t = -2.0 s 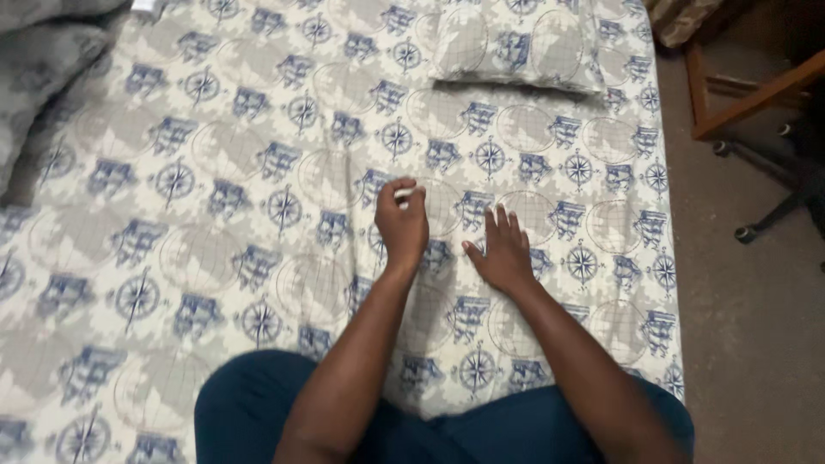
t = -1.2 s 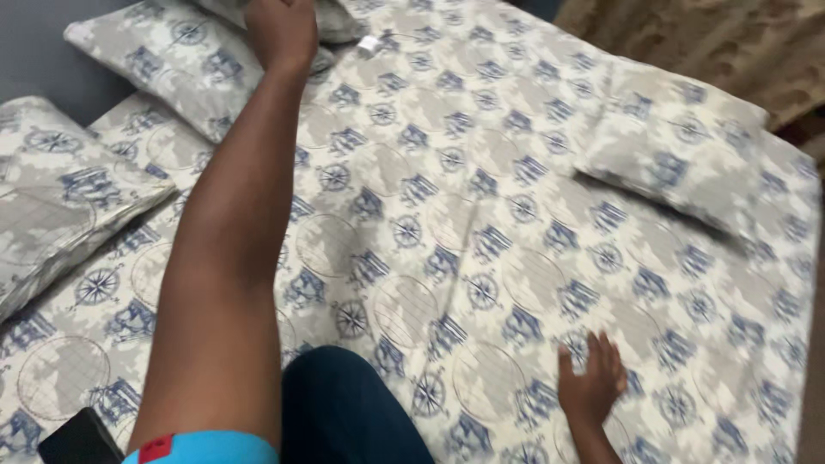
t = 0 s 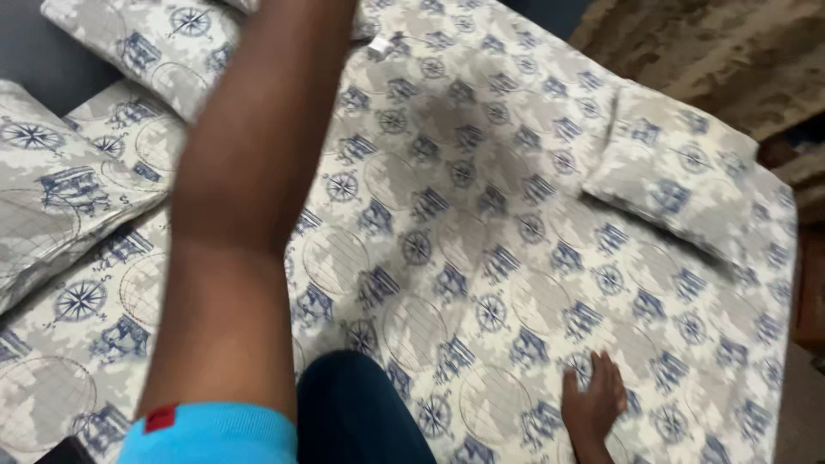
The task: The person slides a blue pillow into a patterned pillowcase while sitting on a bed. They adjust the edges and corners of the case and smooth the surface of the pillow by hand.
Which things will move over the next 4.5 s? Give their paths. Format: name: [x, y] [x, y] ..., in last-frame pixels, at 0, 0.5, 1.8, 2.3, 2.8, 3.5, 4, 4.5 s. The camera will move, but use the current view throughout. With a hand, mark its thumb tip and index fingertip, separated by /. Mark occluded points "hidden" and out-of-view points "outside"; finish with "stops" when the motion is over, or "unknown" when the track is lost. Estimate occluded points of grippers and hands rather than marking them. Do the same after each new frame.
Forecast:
nautical patterned zip pillowcase: hidden [609, 287] [561, 300] [597, 295] [605, 315] stops
left hand: outside/[381, 6] [519, 379]/[476, 340] [446, 358]/[426, 345] [502, 364]/[480, 361] [523, 382]/[489, 381] [509, 397]/[494, 400] [505, 397]/[495, 403] [504, 390]/[490, 396]
right hand: [569, 370]/[594, 353] [738, 362]/[682, 337] [650, 420]/[657, 420] [714, 382]/[727, 385] [515, 413]/[513, 412] [515, 415]/[517, 414] stops

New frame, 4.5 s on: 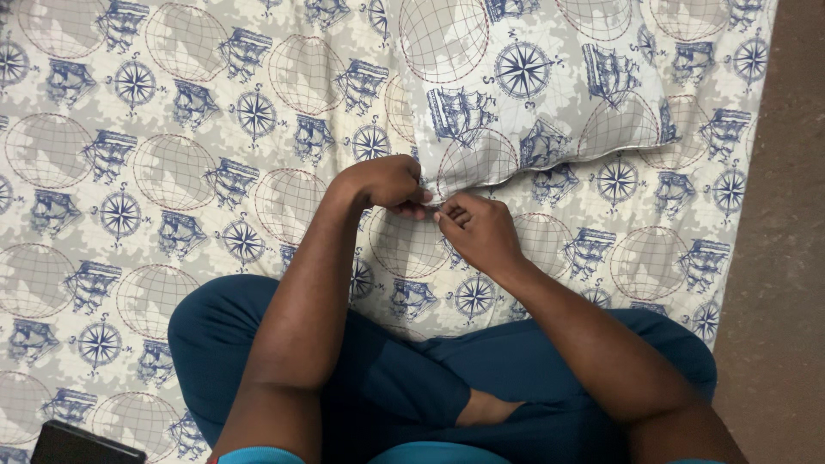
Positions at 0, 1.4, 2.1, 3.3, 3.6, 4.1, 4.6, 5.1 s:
left hand: [430, 193]/[419, 204] [436, 193]/[422, 199] [444, 184]/[428, 188] [438, 207]/[418, 206] [431, 216]/[413, 216] stops

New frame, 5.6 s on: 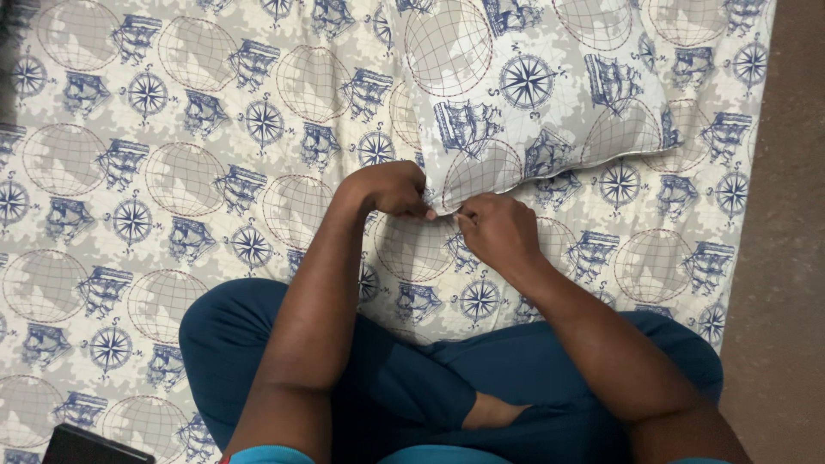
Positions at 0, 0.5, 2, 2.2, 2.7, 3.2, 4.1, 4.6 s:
nautical patterned zip pillowcase: [531, 81] [533, 76] [485, 42] [485, 40] [486, 37] [487, 30] [482, 25] [493, 56]
left hand: [433, 219]/[407, 216] [425, 198]/[404, 195] [329, 82]/[332, 99] [325, 77]/[328, 92] [324, 73]/[326, 91] [314, 69]/[317, 91] [299, 65]/[301, 85] [388, 146]/[360, 126]
right hand: [460, 218]/[466, 218] [479, 202]/[485, 203] [528, 161]/[538, 166] [544, 158]/[554, 165] [569, 157]/[580, 162] [593, 154]/[605, 155] [626, 156]/[638, 155] [608, 162]/[618, 162]

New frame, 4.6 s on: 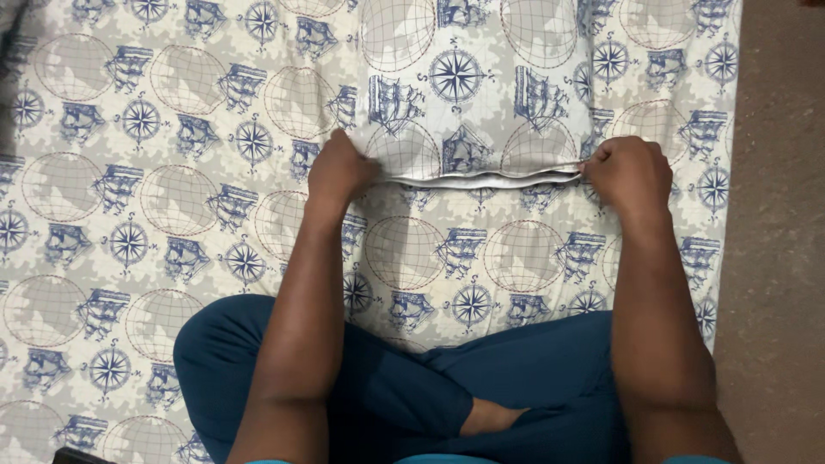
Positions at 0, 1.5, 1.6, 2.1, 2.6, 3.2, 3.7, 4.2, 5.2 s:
nautical patterned zip pillowcase: [467, 77] [494, 66] [494, 72] [534, 102] [536, 100] [543, 89] [537, 96] [537, 116] [531, 146]
blue pillow with beige piping: hidden [499, 154] [506, 166] [546, 132] [563, 94] [563, 96] [556, 106] [571, 128] [546, 170]
left hand: [374, 165]/[348, 148] [373, 146]/[383, 123] [366, 149]/[376, 122] [311, 79]/[329, 57] [361, 118]/[314, 45] [348, 109]/[329, 95] [344, 122]/[310, 75] [343, 125]/[332, 59] [348, 131]/[366, 128]
right hand: [585, 168]/[594, 168] [635, 147]/[636, 113] [652, 152]/[649, 121] [766, 141]/[770, 98] [739, 112]/[800, 103] [715, 125]/[792, 95] [726, 125]/[772, 94] [758, 114]/[764, 75] [730, 134]/[712, 141]

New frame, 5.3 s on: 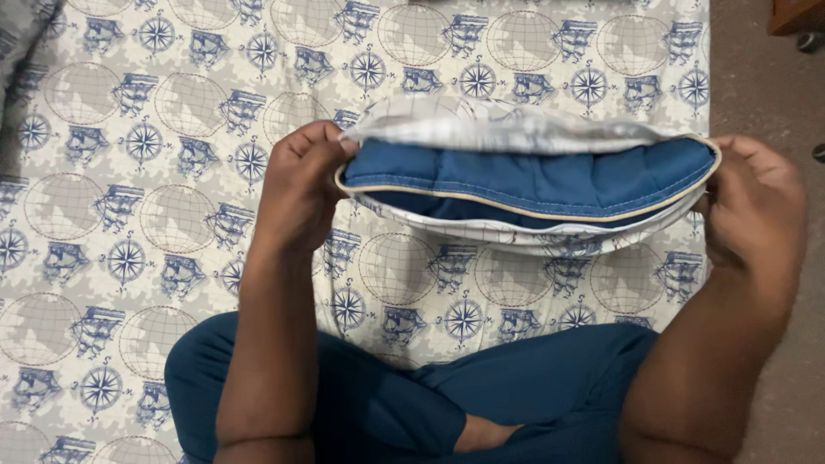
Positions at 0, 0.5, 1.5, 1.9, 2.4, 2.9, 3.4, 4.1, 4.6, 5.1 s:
nautical patterned zip pillowcase: [522, 174] [522, 179] [520, 160] [514, 155] [520, 209] [529, 236] [513, 211] [495, 236] [512, 196] [507, 164]
blue pillow with beige piping: [528, 184] [526, 125] [533, 93] [523, 85] [520, 144] [548, 146] [512, 129] [503, 160] [526, 106] [524, 62]
left hand: [345, 142]/[345, 150] [347, 116]/[333, 102] [384, 138]/[351, 101] [372, 146]/[354, 118] [351, 145]/[340, 116] [374, 175]/[394, 154] [342, 129]/[363, 145] [361, 168]/[370, 169] [338, 126]/[324, 85] [383, 147]/[370, 116]
right hand: [710, 149]/[696, 153] [710, 122]/[724, 116] [669, 130]/[692, 140] [666, 137]/[673, 131] [689, 155]/[704, 120] [688, 143]/[678, 126] [692, 138]/[666, 122] [645, 130]/[623, 127] [705, 106]/[722, 96] [651, 137]/[679, 96]

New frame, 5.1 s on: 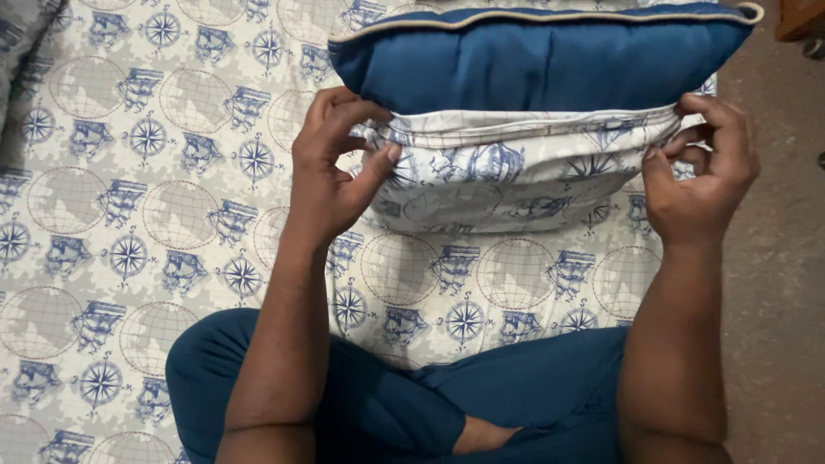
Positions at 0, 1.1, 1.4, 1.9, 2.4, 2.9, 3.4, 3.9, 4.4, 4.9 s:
nautical patterned zip pillowcase: [516, 168] [508, 191] [512, 201] [512, 211] [519, 218] [511, 231] [504, 262] [502, 242] [511, 211] [510, 208]
blue pillow with beige piping: [535, 70] [525, 92] [528, 107] [531, 122] [539, 127] [533, 141] [527, 177] [517, 158] [534, 114] [532, 113]
left hand: [397, 147]/[385, 116] [406, 160]/[392, 144] [383, 130]/[354, 153] [386, 165]/[376, 136] [401, 176]/[406, 145] [366, 134]/[395, 138] [383, 174]/[392, 151] [386, 168]/[384, 147] [371, 136]/[387, 126] [367, 144]/[378, 162]
right hand: [655, 146]/[682, 107] [639, 169]/[631, 157] [694, 153]/[677, 152] [663, 166]/[682, 127] [647, 170]/[650, 138] [668, 138]/[634, 138] [661, 155]/[646, 146] [626, 158]/[627, 144] [674, 146]/[647, 134] [661, 167]/[653, 156]

